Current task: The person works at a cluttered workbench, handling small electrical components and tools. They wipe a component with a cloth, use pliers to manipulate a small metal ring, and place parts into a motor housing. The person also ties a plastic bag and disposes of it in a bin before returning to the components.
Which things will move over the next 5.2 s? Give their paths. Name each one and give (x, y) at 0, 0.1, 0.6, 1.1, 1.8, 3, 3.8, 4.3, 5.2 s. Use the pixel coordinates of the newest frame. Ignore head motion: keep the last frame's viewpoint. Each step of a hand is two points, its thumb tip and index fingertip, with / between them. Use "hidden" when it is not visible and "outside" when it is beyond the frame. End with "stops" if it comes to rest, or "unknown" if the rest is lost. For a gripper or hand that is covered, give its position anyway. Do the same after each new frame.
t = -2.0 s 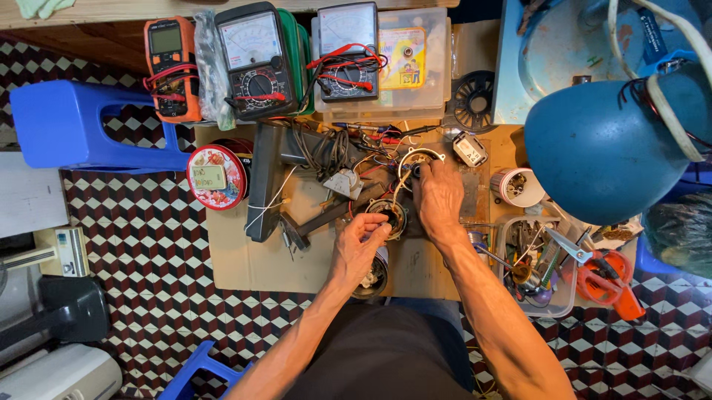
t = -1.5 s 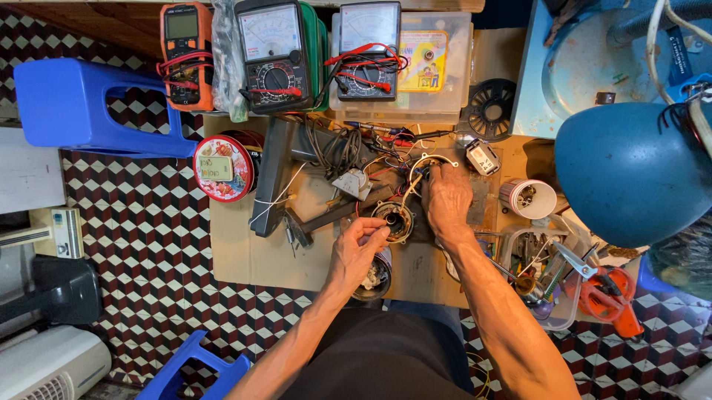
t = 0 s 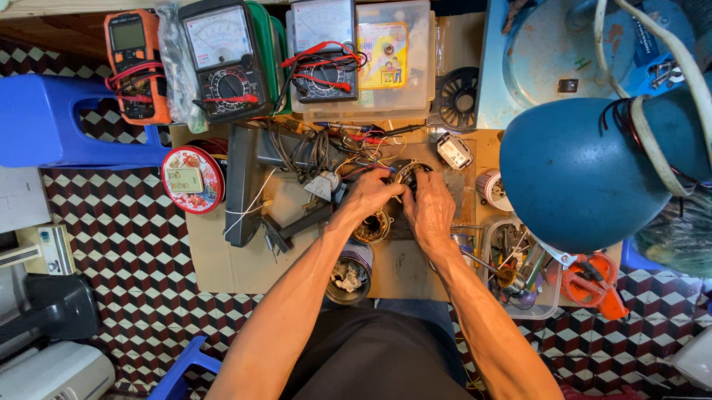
left hand: (406, 188)/(396, 182) (405, 190)/(398, 188) (406, 170)/(393, 181) (415, 163)/(393, 186) (416, 175)/(388, 192) (414, 179)/(385, 199) (411, 175)/(396, 198) (415, 172)/(389, 201) (417, 174)/(388, 203)
right hand: (407, 190)/(417, 174) (406, 192)/(415, 173) (407, 194)/(411, 178) (408, 192)/(417, 172) (405, 196)/(423, 180) (404, 195)/(420, 182) (405, 192)/(418, 183) (406, 198)/(417, 190) (407, 207)/(418, 197)

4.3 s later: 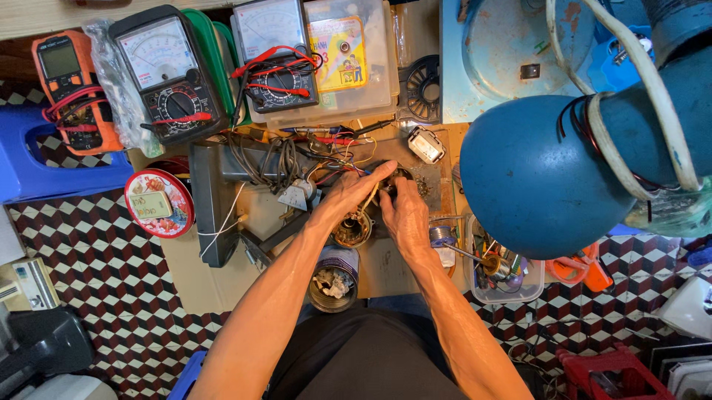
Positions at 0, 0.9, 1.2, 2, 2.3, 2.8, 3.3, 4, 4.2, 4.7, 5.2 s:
small brass-colored metal ring cap: hidden hidden hidden hidden hidden (406, 180) (435, 206) (437, 278) (464, 286) (475, 238) (447, 229)
left hand: (389, 166)/(367, 197) (391, 168)/(367, 199) (390, 169)/(373, 196) (388, 159)/(372, 195) (392, 158)/(379, 166) (382, 158)/(363, 189) (396, 222)/(399, 210) (428, 296)/(429, 283) (463, 317)/(470, 303) (436, 246)/(435, 218) (455, 249)/(437, 210)
right hand: (383, 193)/(393, 184) (386, 201)/(395, 190) (383, 193)/(394, 178) (384, 184)/(392, 171) (387, 189)/(391, 170) (402, 189)/(406, 174) (452, 215)/(431, 208) (455, 292)/(438, 269) (486, 290)/(462, 259) (505, 234)/(471, 222) (471, 220)/(446, 217)

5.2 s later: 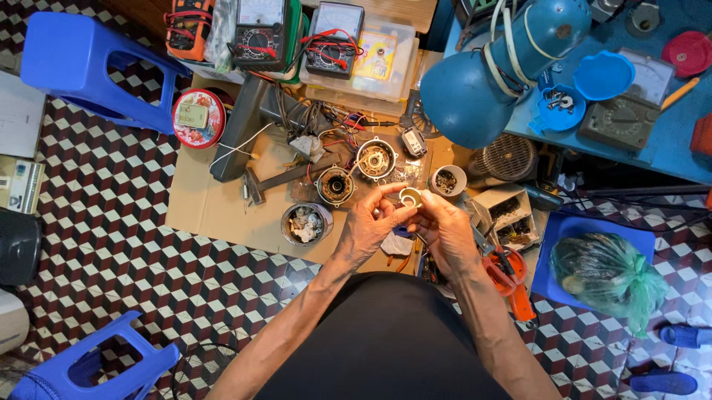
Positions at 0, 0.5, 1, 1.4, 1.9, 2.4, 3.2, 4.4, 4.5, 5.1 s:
small brass-colored metal ring cap: (409, 199) (396, 193) (379, 195) (372, 198) (364, 206) (368, 210) (384, 183) (401, 175) stops
red-handled needle-nose pliers: hidden hidden hidden hidden hidden hidden hidden (477, 229) (492, 235) (442, 213)
orange-handled scissors: (496, 254) (496, 254) (496, 254) (496, 254) (496, 264) (505, 266) (494, 257) stops
left hand: (410, 212)/(407, 185) (386, 199)/(391, 190) (362, 185)/(379, 184) (360, 189)/(373, 192) (351, 193)/(371, 194) (354, 197)/(376, 199) (370, 174)/(380, 181) (391, 176)/(398, 166) (393, 178)/(398, 166) (391, 171)/(405, 160)
right hand: (428, 195)/(412, 193) (550, 245)/(530, 241) (492, 296)/(487, 282) (511, 296)/(504, 292) (495, 282)/(511, 264) (462, 249)/(462, 247) (446, 211)/(454, 218) (511, 219)/(500, 225) (538, 210)/(523, 215) (430, 225)/(419, 227)

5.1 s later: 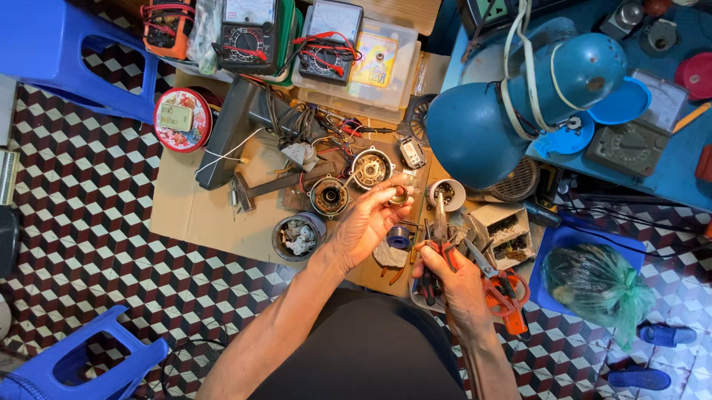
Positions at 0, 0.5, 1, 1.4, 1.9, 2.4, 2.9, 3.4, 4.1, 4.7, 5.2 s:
red-handled needle-nose pliers: (441, 236) (414, 231) (417, 230) (416, 230) stops
right hand: (429, 249)/(417, 248) (409, 244)/(394, 248) (414, 242)/(397, 247) (414, 242)/(401, 255) (414, 242)/(402, 255) (414, 241)/(403, 255) (412, 240)/(401, 253) (412, 241)/(397, 249) (408, 238)/(392, 245) (406, 238)/(398, 256) (408, 241)/(401, 259)

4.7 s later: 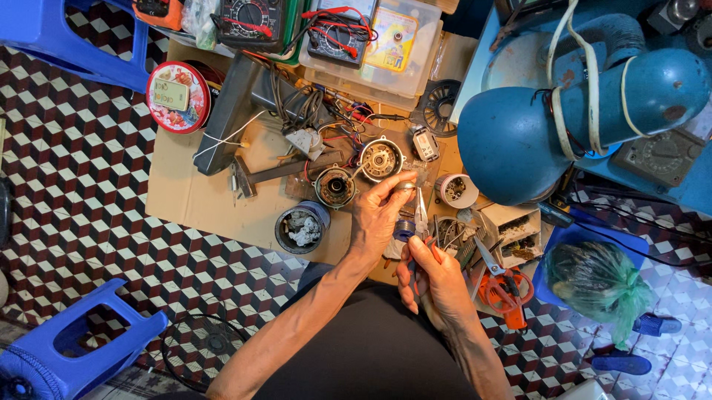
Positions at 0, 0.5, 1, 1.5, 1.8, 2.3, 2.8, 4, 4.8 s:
small brass-colored metal ring cap: (407, 186) (409, 188) (412, 183) (410, 191) (411, 191) (407, 193) (410, 195) (416, 195) (420, 194)
left hand: (407, 191)/(413, 173) (410, 193)/(416, 175) (407, 188)/(418, 170) (409, 194)/(419, 181) (408, 194)/(416, 181) (406, 195)/(412, 183) (412, 198)/(414, 184) (417, 195)/(419, 182) (417, 204)/(422, 185)

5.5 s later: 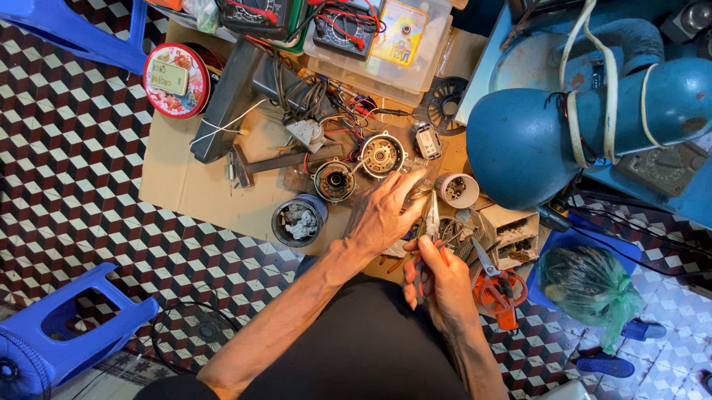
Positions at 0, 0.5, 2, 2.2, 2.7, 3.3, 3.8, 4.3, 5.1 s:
left hand: (424, 199)/(422, 169) (413, 184)/(418, 166) (416, 194)/(417, 174) (414, 194)/(417, 174) (409, 194)/(415, 177) (411, 195)/(417, 177) (414, 191)/(422, 172) (416, 182)/(420, 165) (414, 191)/(420, 170)

